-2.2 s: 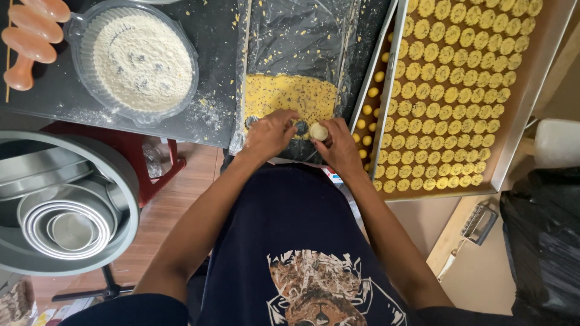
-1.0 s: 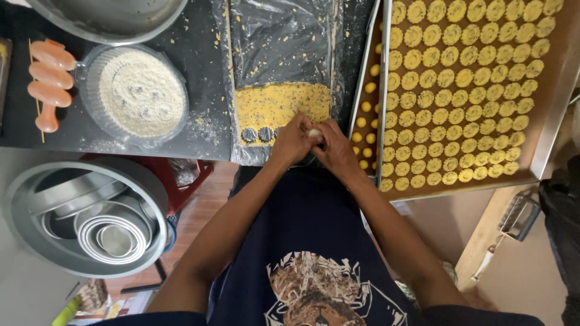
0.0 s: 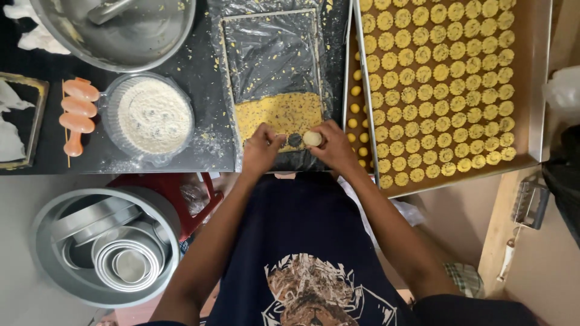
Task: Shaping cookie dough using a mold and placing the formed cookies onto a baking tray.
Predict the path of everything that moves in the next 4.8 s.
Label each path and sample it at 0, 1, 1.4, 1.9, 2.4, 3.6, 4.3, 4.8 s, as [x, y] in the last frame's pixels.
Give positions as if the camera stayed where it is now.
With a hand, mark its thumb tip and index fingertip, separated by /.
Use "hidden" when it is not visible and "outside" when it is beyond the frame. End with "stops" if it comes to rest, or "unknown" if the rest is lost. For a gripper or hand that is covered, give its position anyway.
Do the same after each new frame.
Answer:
small cream cookie mold: [312, 139] [335, 129] [342, 132] [342, 124] [339, 120] [333, 120] [333, 122] [329, 124]
left hand: [285, 137]/[272, 140] [334, 150]/[327, 118] [340, 151]/[339, 119] [338, 147]/[337, 122] [331, 136]/[330, 119] [329, 138]/[325, 112] [326, 138]/[322, 114] [324, 143]/[319, 111]
right hand: [308, 147]/[311, 132] [344, 132]/[347, 127] [351, 135]/[357, 133] [349, 129]/[353, 120] [345, 126]/[351, 116] [346, 117]/[337, 105] [341, 122]/[337, 107] [338, 124]/[334, 109]

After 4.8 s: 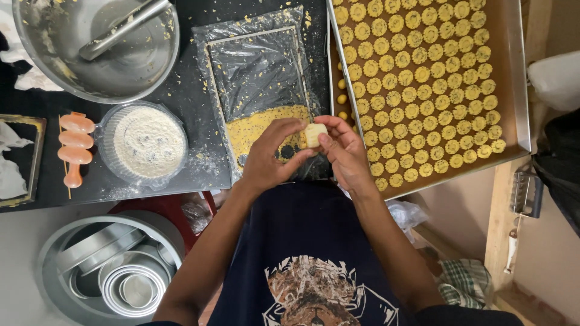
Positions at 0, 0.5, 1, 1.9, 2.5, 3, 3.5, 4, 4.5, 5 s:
small cream cookie mold: [315, 135] [316, 137] [326, 135] [412, 155] [426, 153] [430, 147] [428, 150] [402, 146] [330, 140] [310, 142]
round speckled dough cookie: [303, 139] [301, 141] [291, 132] outside outside outside stops
left hand: [311, 155]/[302, 125] [308, 154]/[299, 131] [292, 136]/[291, 116] outside outside outside outside outside [311, 146]/[308, 124] [225, 165]/[217, 151]
right hand: [323, 135]/[319, 120] [324, 137]/[321, 121] [342, 135]/[333, 123] [426, 161]/[419, 151] [443, 156]/[434, 149] [446, 149]/[436, 142] [444, 154]/[436, 145] [418, 149]/[406, 139] [346, 137]/[332, 127] [313, 145]/[312, 133]

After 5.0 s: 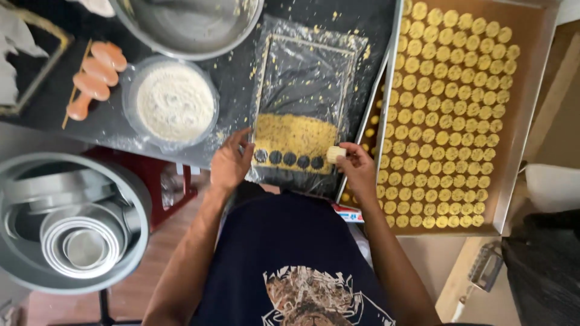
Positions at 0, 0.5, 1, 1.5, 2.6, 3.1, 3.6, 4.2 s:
small cream cookie mold: [336, 154] [280, 148] [261, 141] stops
left hand: [253, 146]/[251, 130] [251, 152]/[249, 140] [251, 151]/[250, 138] [250, 151]/[250, 137] [251, 151]/[247, 134] [251, 150]/[247, 134] [262, 145]/[251, 135] [268, 138]/[249, 131]
right hand: [339, 158]/[340, 146] [281, 155]/[280, 139] [262, 151]/[258, 129] stops

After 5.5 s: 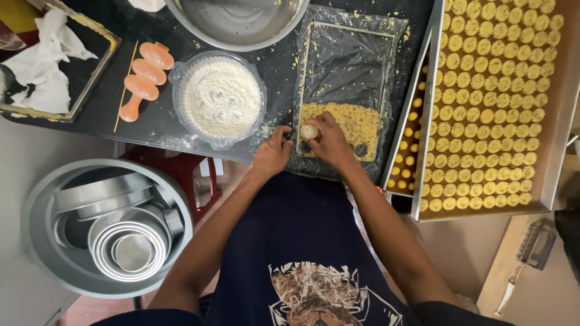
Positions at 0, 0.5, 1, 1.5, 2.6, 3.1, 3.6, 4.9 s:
small cream cookie mold: [309, 132] [329, 122] [334, 123] [338, 124] [342, 132] [342, 133] [343, 134] [337, 135]
round speckled dough cookie: hidden hidden [328, 125] [331, 127] [329, 136] [327, 136] [330, 138] [325, 137]
left hand: [290, 142]/[287, 130] [303, 148]/[295, 129] [338, 138]/[326, 108] [339, 143]/[330, 106] [341, 150]/[339, 119] [341, 156]/[339, 118] [336, 155]/[336, 133] [329, 149]/[331, 134]
right hand: [309, 139]/[307, 123] [331, 125]/[329, 112] [353, 122]/[339, 112] [353, 122]/[342, 115] [349, 132]/[355, 130] [351, 133]/[352, 130] [346, 135]/[349, 128] [342, 135]/[345, 130]

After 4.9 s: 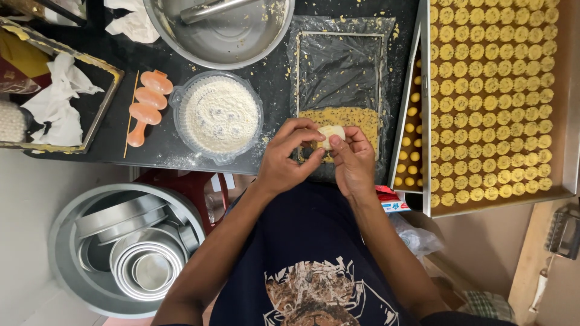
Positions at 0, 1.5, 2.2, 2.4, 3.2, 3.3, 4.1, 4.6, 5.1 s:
small cream cookie mold: [332, 137] [331, 136] [331, 141] [332, 140] [333, 141] [334, 142] [336, 139] [339, 137] [351, 139]
round speckled dough cookie: [320, 140] [320, 140] [318, 143] [318, 143] [319, 143] [319, 143] [321, 140] [309, 134] [318, 133]
left hand: [322, 151]/[322, 137] [322, 150]/[320, 129] [326, 156]/[322, 125] [326, 157]/[322, 128] [327, 157]/[323, 131] [327, 157]/[323, 131] [326, 156]/[323, 126] [311, 144]/[310, 114] [316, 135]/[320, 114]
right hand: [336, 136]/[339, 131] [335, 137]/[341, 121] [339, 136]/[334, 124] [338, 137]/[336, 124] [340, 139]/[338, 125] [340, 140]/[338, 126] [341, 140]/[342, 122] [352, 134]/[344, 120] [368, 134]/[349, 119]

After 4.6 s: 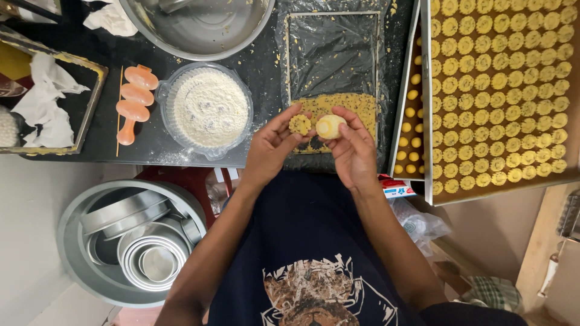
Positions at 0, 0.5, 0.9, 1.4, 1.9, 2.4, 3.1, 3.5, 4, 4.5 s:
small cream cookie mold: [331, 127] [343, 128] [390, 129] [447, 131] [484, 163] [492, 182] [498, 170] [500, 150] [448, 105] [352, 107]
round speckled dough cookie: [300, 125] [310, 124] [356, 115] [400, 105] outside outside outside outside stops
left hand: [301, 136]/[299, 105] [306, 126]/[310, 104] [351, 108]/[361, 95] [410, 100]/[411, 91] [486, 1]/outside outside outside outside [383, 55]/[385, 45] [348, 110]/[347, 97]
right hand: [344, 124]/[335, 109] [361, 123]/[342, 108] [411, 123]/[387, 108] [469, 128]/[448, 114] [502, 166]/[487, 150] [512, 187]/[496, 173] [517, 174]/[502, 160] [519, 153]/[508, 142] [469, 100]/[445, 89] [369, 97]/[350, 91]

